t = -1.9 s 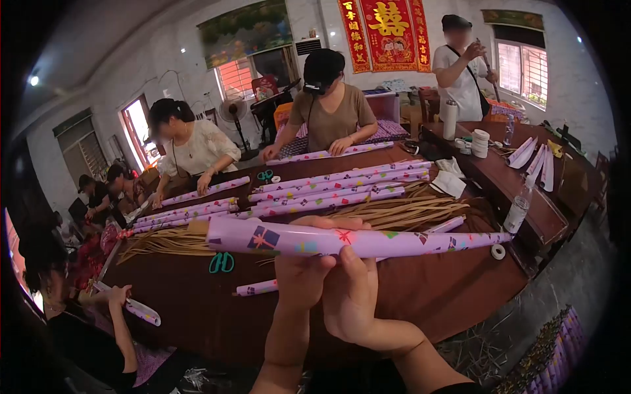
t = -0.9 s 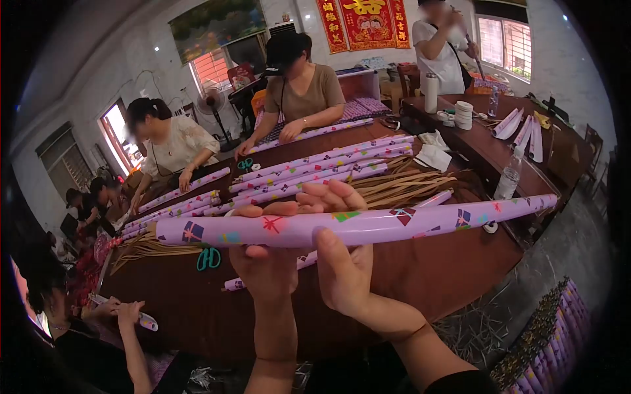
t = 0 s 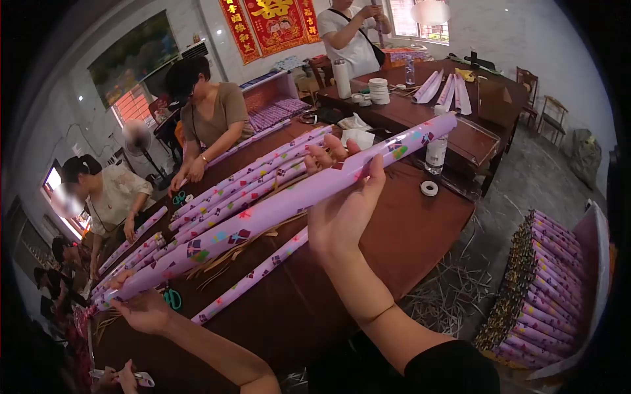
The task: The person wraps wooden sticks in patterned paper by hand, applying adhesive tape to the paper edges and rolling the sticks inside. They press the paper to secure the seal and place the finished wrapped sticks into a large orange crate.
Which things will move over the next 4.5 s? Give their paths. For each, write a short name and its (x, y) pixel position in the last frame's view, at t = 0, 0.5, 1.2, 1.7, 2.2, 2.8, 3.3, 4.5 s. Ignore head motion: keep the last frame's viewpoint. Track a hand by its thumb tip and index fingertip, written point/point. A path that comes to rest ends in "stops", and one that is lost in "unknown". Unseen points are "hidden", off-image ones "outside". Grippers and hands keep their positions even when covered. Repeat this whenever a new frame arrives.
stick wrapped in purple patterned paper: (291, 203) (305, 214) (355, 226) (346, 237) (323, 268) (316, 295) stops
stick wrapped in purple patterned paper: (281, 255) (281, 255) (281, 255) (281, 255) (281, 255) (281, 255) (246, 246) (232, 257)
left hand: (110, 300)/(109, 283) (129, 271)/(136, 260) (199, 218)/(222, 209) (203, 214)/(222, 198) (152, 244)/(140, 252) (178, 226)/(174, 220) (180, 228)/(168, 218) (115, 283)/(106, 257)
right hand: (375, 157)/(350, 143) (422, 210)/(434, 192) (490, 239)/(493, 224) (453, 295)/(458, 282) (441, 291)/(438, 272) (309, 255)/(295, 230) (290, 237)/(277, 223) (357, 232)/(352, 205)

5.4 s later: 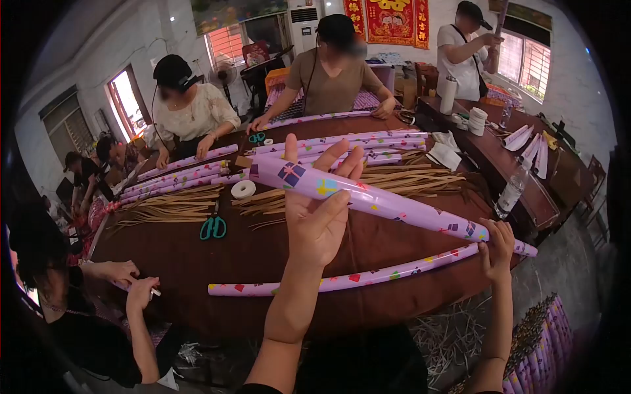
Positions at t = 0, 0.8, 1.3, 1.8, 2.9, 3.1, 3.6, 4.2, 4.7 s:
stick wrapped in purple patterned paper: (399, 209) (400, 223) (400, 230) (420, 243) (399, 231) (387, 231) (355, 303) (338, 291) (335, 307)
left hand: (345, 191)/(299, 133) (305, 189)/(329, 180) (228, 167)/(244, 168) (237, 163)/(244, 166) (233, 163)/(245, 160) (231, 177)/(243, 170) (229, 309)/(233, 302) (245, 317)/(237, 311) (259, 321)/(257, 306)
right hand: (478, 242)/(484, 219) (466, 256)/(484, 219) (494, 244)/(499, 226) (526, 275)/(540, 259) (505, 275)/(509, 269) (506, 259)/(508, 250) (474, 278)/(478, 267) (459, 285)/(463, 250) (420, 275)/(416, 241)

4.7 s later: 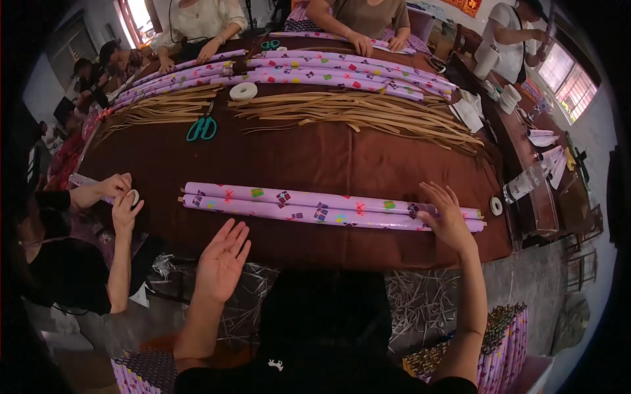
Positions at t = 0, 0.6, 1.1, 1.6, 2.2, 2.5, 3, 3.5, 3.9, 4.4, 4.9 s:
stick wrapped in purple patterned paper: (330, 202) (334, 205) (332, 205) (331, 203) (329, 206) (328, 208) (327, 203) (325, 202) (320, 212) (348, 242) (368, 281)
stick wrapped in purple patterned paper: (331, 217) (331, 217) (331, 217) (331, 217) (331, 217) (331, 217) (331, 217) (331, 217) (331, 217) (370, 258) (413, 326)
left hand: (229, 238)/(231, 220) (297, 268)/(294, 243) (295, 278)/(294, 254) (294, 278)/(295, 256) (294, 278)/(293, 256) (295, 278)/(294, 257) (293, 278)/(292, 257) (294, 278)/(292, 257) (292, 276)/(291, 254) (292, 247)/(316, 215) (379, 224)/(405, 207)
right hand: (416, 226)/(422, 188) (413, 243)/(424, 198) (412, 255)/(420, 207) (405, 217)/(403, 198) (400, 220)/(398, 210) (399, 229)/(398, 217) (400, 220)/(398, 207) (399, 220)/(397, 206) (400, 239)/(402, 212) (413, 288)/(425, 264) (384, 356)/(383, 336)

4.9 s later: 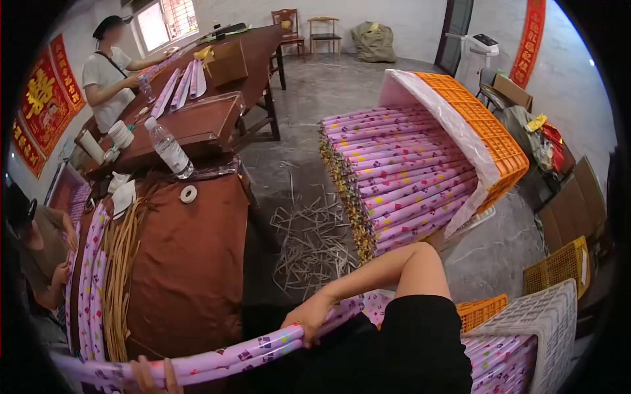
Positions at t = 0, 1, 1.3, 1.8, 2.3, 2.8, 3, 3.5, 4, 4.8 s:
stick wrapped in purple patterned paper: (246, 349) (401, 165) (404, 170) (402, 167) (402, 167) (402, 167) (402, 167) hidden hidden hidden
stick wrapped in purple patterned paper: (248, 361) (403, 173) (406, 177) (405, 175) (405, 175) (405, 175) (405, 175) hidden hidden hidden
left hand: (171, 371)/(152, 355) (248, 346)/(247, 332) (243, 344)/(247, 332) (243, 346)/(246, 335) (241, 346)/(244, 336) (239, 358)/(240, 347) (242, 364)/(242, 352) outside outside (467, 369)/outside
right hand: (311, 351)/(291, 348) (395, 158)/(398, 163) (413, 164)/(434, 167) (392, 159)/(413, 153) (344, 192)/(346, 171) (360, 237)/(352, 220) (327, 248)/(320, 228) outside outside outside

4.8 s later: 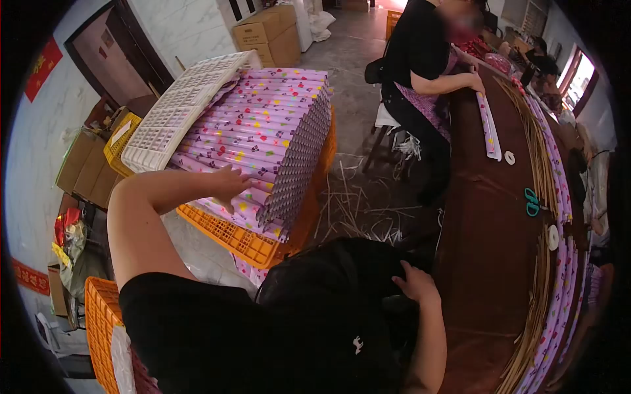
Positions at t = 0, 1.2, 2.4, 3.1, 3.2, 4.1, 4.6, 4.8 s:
rolled purple patterned wrapping paper: (222, 182) (245, 154) (253, 164) (293, 150) (296, 151) (284, 192) (298, 211) (297, 212)
crumpled purple patterned paper sheet: (219, 98) (219, 98) (219, 98) (219, 98) (219, 98) (219, 98) (219, 98) (217, 137)
left hand: (227, 214)/(254, 185) (301, 169)/(310, 146) (300, 183)/(306, 164) (403, 165)/(405, 147) (408, 171)/(409, 151) (391, 228)/(383, 219) (273, 113)/(258, 105) (236, 130)/(222, 129)
right hand: (394, 278)/(405, 261) (396, 277)/(407, 259) (401, 277)/(411, 259) (398, 276)/(409, 258) (397, 272)/(407, 256) (395, 226)/(397, 189) (388, 246)/(388, 236) (388, 245)/(388, 236)

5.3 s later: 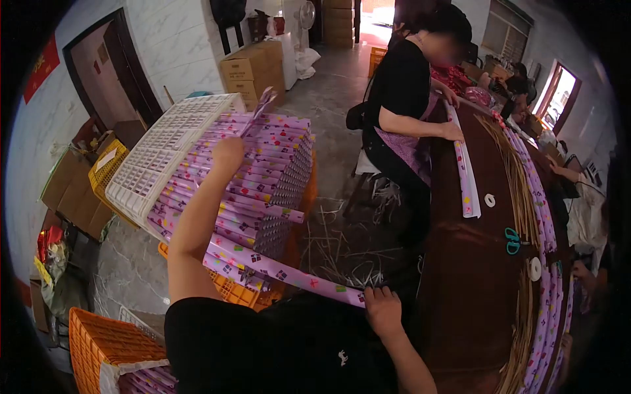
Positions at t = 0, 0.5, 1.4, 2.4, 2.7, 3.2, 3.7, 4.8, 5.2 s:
rolled purple patterned wrapping paper: (281, 273) (280, 273) (275, 277) (470, 357) (455, 390) (479, 327) (467, 349) (454, 366) outside
crumpled purple patterned paper sheet: (232, 143) (201, 82) (164, 146) hidden hidden hidden hidden hidden hidden
left hand: (234, 148)/(233, 148) (195, 72)/(194, 74) (302, 217)/(302, 219) (455, 329)/(469, 321) (448, 362)/(466, 360) (456, 378)/(465, 384) (451, 367)/(468, 372) (447, 388)/(458, 387) outside
right hand: (370, 300)/(370, 295) (373, 302)/(372, 296) (373, 313)/(372, 304) outside outside outside outside outside outside

